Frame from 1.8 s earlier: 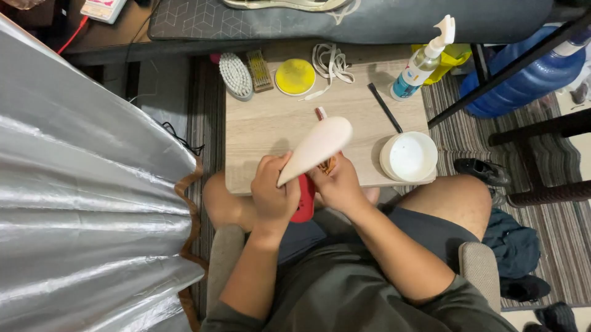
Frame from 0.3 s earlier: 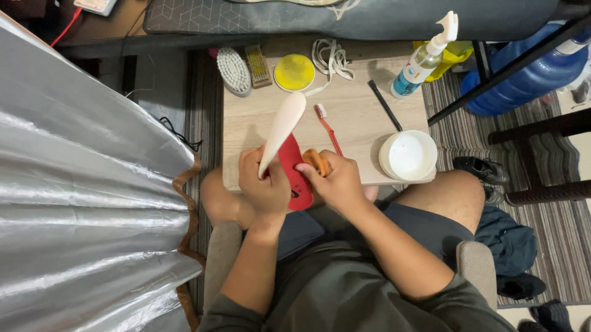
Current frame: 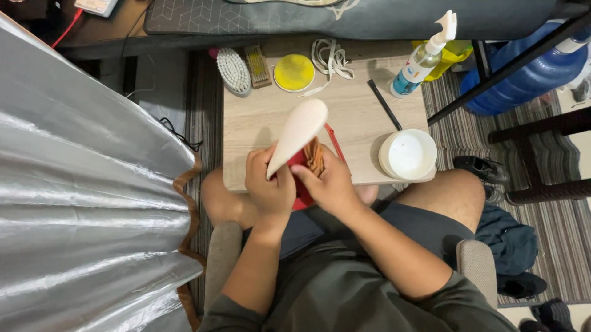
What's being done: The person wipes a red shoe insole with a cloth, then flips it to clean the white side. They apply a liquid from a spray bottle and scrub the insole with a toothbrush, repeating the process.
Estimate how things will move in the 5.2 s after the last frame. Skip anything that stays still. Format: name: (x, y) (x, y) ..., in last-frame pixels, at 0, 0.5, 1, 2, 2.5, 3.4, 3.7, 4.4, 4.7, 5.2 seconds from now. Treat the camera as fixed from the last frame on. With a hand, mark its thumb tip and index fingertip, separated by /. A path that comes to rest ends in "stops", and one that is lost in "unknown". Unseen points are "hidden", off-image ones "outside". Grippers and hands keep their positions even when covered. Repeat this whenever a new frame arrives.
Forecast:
red and white shoe insole: (297, 149) (276, 142) (285, 148) (295, 153) (276, 142) (282, 141) (283, 145) stops
orange cloth: (314, 157) (308, 175) (306, 168) (298, 173) (299, 169) (286, 175) (286, 185) (288, 160) (288, 178) (295, 145)
left hand: (278, 149)/(282, 153) (269, 140)/(249, 138) (277, 155)/(284, 137) (286, 160)/(290, 172) (284, 158)/(286, 164) (291, 167)/(285, 151) (279, 162)/(284, 145) (272, 159)/(282, 145) stops
right hand: (289, 168)/(301, 156) (289, 181)/(312, 185) (296, 179)/(300, 158) (296, 173)/(288, 162) (309, 179)/(299, 160) (294, 185)/(287, 167) (292, 195)/(285, 177) (299, 173)/(292, 155) (298, 190)/(289, 173) (306, 157)/(298, 138)

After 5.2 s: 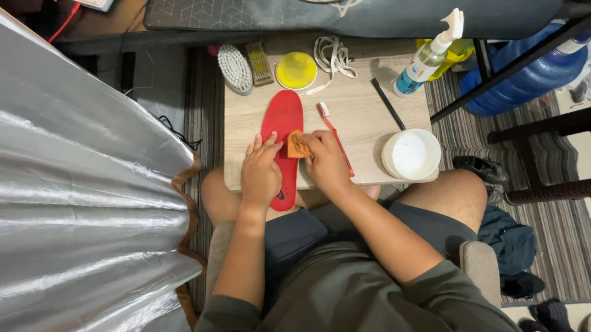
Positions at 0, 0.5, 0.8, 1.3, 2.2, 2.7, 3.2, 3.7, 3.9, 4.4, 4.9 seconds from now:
red and white shoe insole: (284, 146) (287, 145) (287, 145) (282, 140) (287, 130) (318, 139) (329, 141) (324, 139) (328, 134) (284, 153) (282, 147)
orange cloth: (297, 145) (286, 187) (304, 214) (326, 200) (331, 196) (336, 184) (327, 197) (319, 173) (311, 175) (296, 169) (289, 180)
left hand: (272, 157)/(283, 144) (277, 157)/(285, 142) (282, 151)/(283, 142) (293, 186)/(285, 161) (278, 170)/(270, 145) (299, 184)/(288, 166) (308, 197)/(307, 172) (313, 199)/(317, 200) (305, 198)/(312, 185) (281, 189)/(276, 157) (260, 154)/(258, 136)
right hand: (308, 156)/(300, 138) (294, 197)/(285, 182) (311, 228)/(302, 213) (325, 203)/(326, 198) (331, 197)/(330, 192) (336, 187)/(341, 177) (332, 226)/(326, 190) (327, 196)/(310, 180) (312, 183)/(310, 183) (309, 179)/(294, 156) (288, 203)/(283, 176)

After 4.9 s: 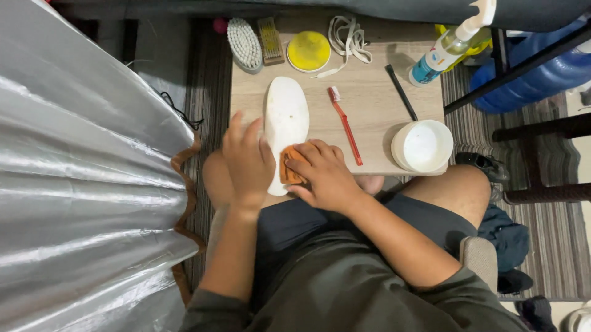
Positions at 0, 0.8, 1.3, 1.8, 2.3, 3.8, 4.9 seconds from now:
red and white shoe insole: (286, 132) (280, 144) (287, 133) (282, 139) (286, 131) (282, 123) (325, 153)
orange cloth: (292, 166) (287, 121) (280, 175) (293, 105) (278, 166) (304, 178) (333, 201)
left hand: (264, 137)/(263, 119) (281, 103)/(297, 96) (278, 101)/(294, 95) (278, 97)/(293, 90) (276, 97)/(295, 92) (254, 94)/(255, 73) (321, 165)/(288, 121)
right hand: (289, 190)/(286, 162) (290, 137)/(288, 114) (281, 180)/(276, 169) (299, 118)/(295, 95) (274, 172)/(276, 164) (318, 191)/(304, 169) (341, 167)/(331, 157)

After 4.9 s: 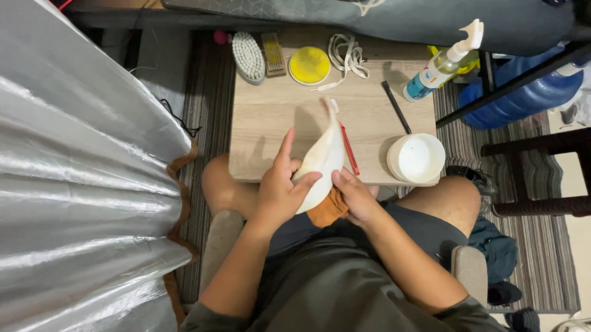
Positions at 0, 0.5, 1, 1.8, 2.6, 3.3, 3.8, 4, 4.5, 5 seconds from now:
red and white shoe insole: (322, 162) (325, 178) (314, 164) (290, 142) (282, 137) stops
orange cloth: (329, 209) (342, 218) (338, 206) (368, 78) (373, 76) stops
white cleaning cream jar: (417, 159) (417, 159) (417, 159) (417, 159) (412, 152) (351, 189) (315, 187) (310, 185) (316, 179) (349, 191)
round yellow sponge in tray: (309, 65) (309, 65) (309, 65) (309, 65) (309, 65) (309, 65) (309, 65) (297, 64) (332, 147) (360, 186)
left hand: (318, 175)/(287, 131) (317, 165)/(317, 163) (303, 163)/(305, 159) (271, 148)/(273, 125) (319, 157)/(296, 127) (323, 159)/(357, 152) (283, 166)/(325, 154) (278, 165)/(319, 152) (285, 155)/(318, 144) (325, 166)/(357, 169)
right hand: (337, 176)/(328, 167) (342, 188)/(328, 180) (334, 177)/(325, 167) (375, 79)/(397, 65) (395, 168)/(438, 128) (393, 157)/(420, 128) (300, 94)/(310, 42) (296, 91)/(307, 45) (334, 181)/(329, 120) (349, 229)/(364, 161)

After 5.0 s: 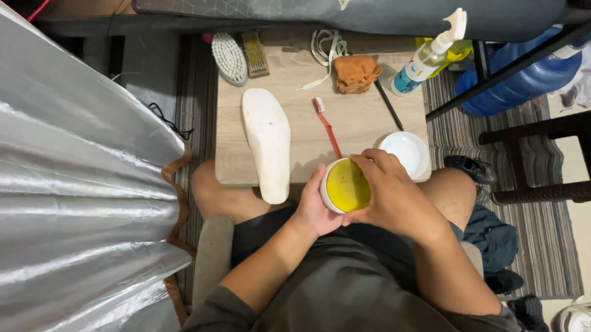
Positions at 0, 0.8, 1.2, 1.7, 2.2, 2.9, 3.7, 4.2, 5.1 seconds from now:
white cleaning cream jar: (344, 188) (349, 210) (345, 220) (346, 203) (352, 202) (342, 203) (349, 197) (341, 191) (348, 196)
white jar lid with label: (404, 154) (404, 154) (404, 154) (398, 153) (396, 194) (362, 206) (357, 198) (355, 191) (364, 201)
round yellow sponge in tray: (348, 185) (352, 213) (351, 224) (347, 204) (353, 202) (324, 203) hidden hidden hidden
left hand: (317, 164)/(351, 165) (327, 177)/(360, 179) (326, 195)/(354, 187) (305, 188)/(357, 164) (325, 183)/(363, 172) (316, 185)/(350, 180) (319, 169)/(355, 168) (318, 170)/(347, 154) (335, 179)/(360, 160)
right hand: (341, 228)/(354, 159) (346, 256)/(342, 182) (350, 281)/(339, 186) (377, 180)/(409, 134) (389, 235)/(408, 147) (353, 247)/(381, 180) (341, 232)/(349, 176) (337, 225)/(355, 169) (359, 235)/(358, 173)

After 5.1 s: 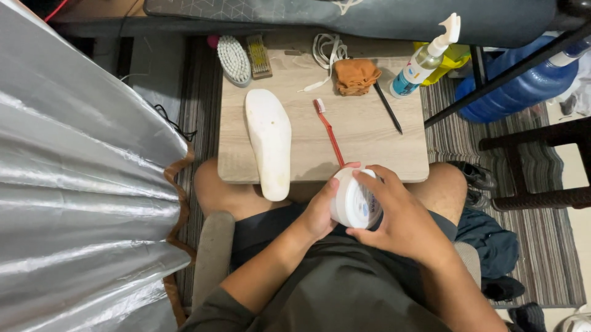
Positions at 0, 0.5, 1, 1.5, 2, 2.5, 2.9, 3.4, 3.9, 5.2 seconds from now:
red and white shoe insole: (270, 143) (270, 143) (270, 143) (270, 143) (270, 143) (270, 143) (270, 143) (270, 143) (273, 144) (289, 157)
white cleaning cream jar: (345, 196) (344, 193) (339, 188) (338, 189) (341, 191) (335, 182) (333, 171) (496, 29) (459, 0) outside
white jar lid with label: (360, 198) (358, 195) (354, 190) (352, 192) (356, 191) (352, 182) (351, 173) (523, 24) outside outside
clear spray bottle with blue label: (419, 65) (419, 65) (419, 65) (419, 65) (419, 65) (419, 65) (419, 65) (419, 65) (419, 65) (405, 143)
left hand: (333, 178)/(358, 161) (334, 176)/(356, 160) (330, 178)/(342, 154) (327, 178)/(350, 155) (353, 209)/(340, 160) (338, 196)/(331, 151) (316, 177)/(320, 147) (271, 162)/(239, 143) (281, 174)/(250, 148) (287, 151)/(285, 139)
right hand: (356, 234)/(356, 172) (344, 226)/(359, 161) (344, 222)/(369, 157) (334, 221)/(360, 157) (358, 188)/(359, 157) (338, 203)/(359, 151) (327, 204)/(368, 149) (489, 51)/(543, 20) (453, 24)/outside (398, 139)/(432, 86)

